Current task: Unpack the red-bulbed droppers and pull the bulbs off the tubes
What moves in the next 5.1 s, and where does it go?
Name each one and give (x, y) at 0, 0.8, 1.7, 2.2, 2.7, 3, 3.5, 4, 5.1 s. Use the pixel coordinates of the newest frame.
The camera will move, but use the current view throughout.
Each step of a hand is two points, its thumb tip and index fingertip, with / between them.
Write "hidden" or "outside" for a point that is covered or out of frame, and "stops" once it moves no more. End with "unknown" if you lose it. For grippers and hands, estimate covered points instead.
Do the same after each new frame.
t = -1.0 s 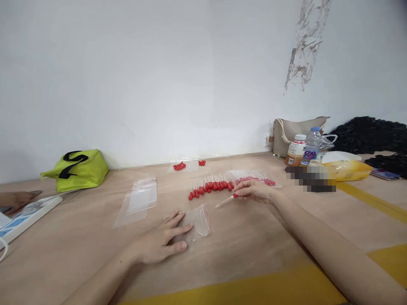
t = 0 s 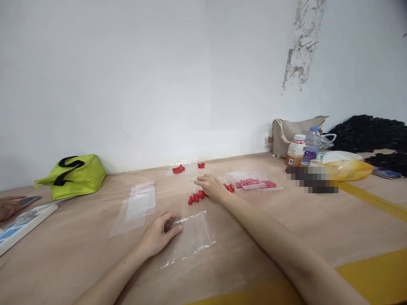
clear zip bag: (186, 240) (139, 209) (137, 212) stops
clear zip bag: (249, 180) (249, 180) (253, 180) (252, 181) (248, 197) (208, 230) (197, 236) (196, 239) (193, 242)
left hand: (182, 225)/(181, 219) (135, 206)/(129, 200) (193, 199)/(195, 191) (194, 201)/(193, 188) (187, 192)/(187, 183) (194, 199)/(200, 189) (201, 220)/(209, 207) (209, 221)/(213, 224) (206, 227)/(205, 232)
right hand: (200, 184)/(194, 184) (193, 202)/(192, 191) (254, 181)/(253, 178) (256, 185)/(255, 187) (255, 173)/(258, 178) (220, 201)/(226, 205) (214, 224)/(211, 207) (212, 225)/(212, 208) (212, 228)/(215, 233)

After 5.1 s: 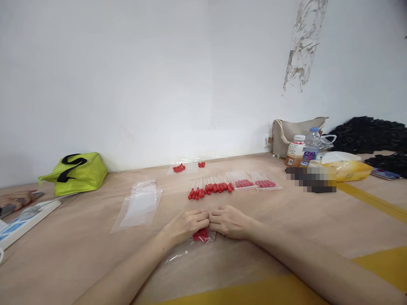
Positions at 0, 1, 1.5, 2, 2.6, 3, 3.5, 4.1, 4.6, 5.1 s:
clear zip bag: (193, 239) (194, 228) (195, 224) (199, 224) (200, 226) (202, 227) (197, 230) stops
bunch of red-bulbed droppers: hidden hidden (203, 221) (212, 216) (220, 209) (239, 187) (207, 180) (198, 187) (201, 187) (201, 187)
left hand: (206, 224)/(204, 229) (191, 242)/(194, 212) (199, 232)/(201, 209) (199, 231)/(203, 210) (195, 236)/(204, 215) (194, 231)/(204, 219) (196, 195)/(191, 183) (201, 197)/(199, 183) stops
right hand: (212, 225)/(214, 230) (207, 223)/(201, 224) (205, 225)/(204, 221) (216, 222)/(214, 213) (226, 208)/(225, 203) (246, 182)/(245, 181) (208, 180)/(207, 177) (198, 187)/(195, 185) (204, 182)/(202, 181) (199, 192)/(201, 186)

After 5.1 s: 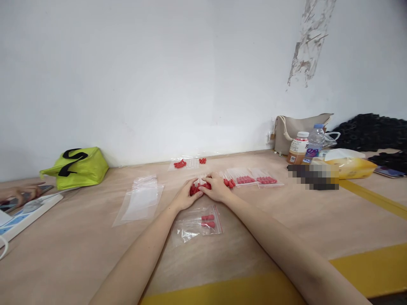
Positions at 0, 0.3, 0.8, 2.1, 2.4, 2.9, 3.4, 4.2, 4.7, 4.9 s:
bunch of red-bulbed droppers: (203, 222) (203, 222) (203, 222) (217, 219) (221, 219) (236, 182) (204, 204) (184, 185) stops
left hand: (202, 192)/(199, 178) (196, 186)/(194, 177) (195, 228)/(203, 214) (194, 237)/(202, 213) (194, 245)/(204, 221) (194, 229)/(202, 221) (205, 203)/(206, 204) (191, 179)/(191, 181) (192, 184)/(188, 186) unknown
right hand: (200, 188)/(201, 182) (214, 172)/(214, 172) (217, 217)/(215, 215) (222, 225)/(220, 222) (228, 223)/(223, 216) (244, 178)/(245, 178) (210, 220)/(207, 218) (225, 207)/(225, 210) stops

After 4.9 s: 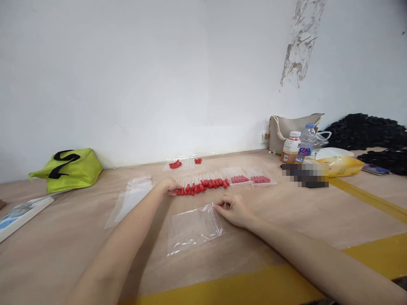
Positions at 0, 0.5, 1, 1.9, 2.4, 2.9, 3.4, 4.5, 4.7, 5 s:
clear zip bag: (194, 228) (195, 230) (197, 232) (131, 207) (124, 208) stops
clear zip bag: (238, 176) (238, 176) (238, 176) (239, 175) (249, 162) (200, 218) (195, 227) (193, 229) stops
right hand: (216, 206)/(217, 209) (210, 215)/(205, 205) (212, 213)/(209, 208) (249, 177)/(249, 179) (268, 154)/(271, 155) (215, 201)/(218, 203) (211, 217)/(217, 222) (216, 214)/(212, 215) stops

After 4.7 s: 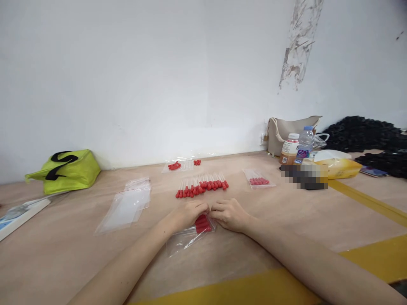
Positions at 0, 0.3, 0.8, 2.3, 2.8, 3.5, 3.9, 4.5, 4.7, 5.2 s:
clear zip bag: (189, 233) (189, 232) (189, 227) (194, 222) (194, 222) (193, 224) (194, 224) (187, 228) stops
bunch of red-bulbed droppers: hidden hidden hidden (196, 218) (200, 215) (216, 209) (232, 197) (194, 202) (193, 204) (185, 186)
left hand: (204, 209)/(206, 217) (206, 210)/(204, 217) (199, 204)/(200, 209) (189, 228)/(196, 210) (189, 227)/(195, 211) (186, 225)/(193, 211) (186, 226)/(193, 211) (201, 199)/(203, 206) (198, 197)/(196, 201) (192, 177)/(190, 179)
right hand: (213, 214)/(210, 218) (213, 214)/(213, 218) (214, 218)/(210, 221) (204, 219)/(199, 217) (208, 223)/(201, 213) (225, 217)/(220, 206) (240, 192)/(236, 190) (206, 215)/(196, 214) (206, 218)/(195, 214) (218, 208)/(210, 205)

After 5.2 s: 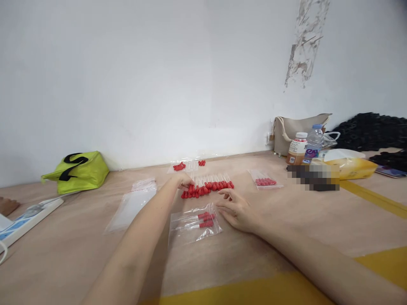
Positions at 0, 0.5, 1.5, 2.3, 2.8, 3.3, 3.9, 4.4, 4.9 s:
bunch of red-bulbed droppers: (200, 221) (200, 221) (200, 222) (205, 220) (223, 207) (221, 190) (190, 206) (181, 197) (175, 192)
left hand: (197, 178)/(195, 180) (192, 180)/(191, 181) (196, 229)/(200, 212) (196, 228)/(199, 212) (193, 233)/(200, 215) (199, 209)/(204, 214) (194, 200)/(196, 206) unknown
right hand: (224, 210)/(216, 206) (227, 206)/(223, 208) (213, 218)/(208, 212) (210, 230)/(204, 219) (229, 205)/(224, 201) (229, 194)/(222, 187) (214, 221)/(203, 212) (220, 215)/(212, 212) (220, 217)/(213, 214)

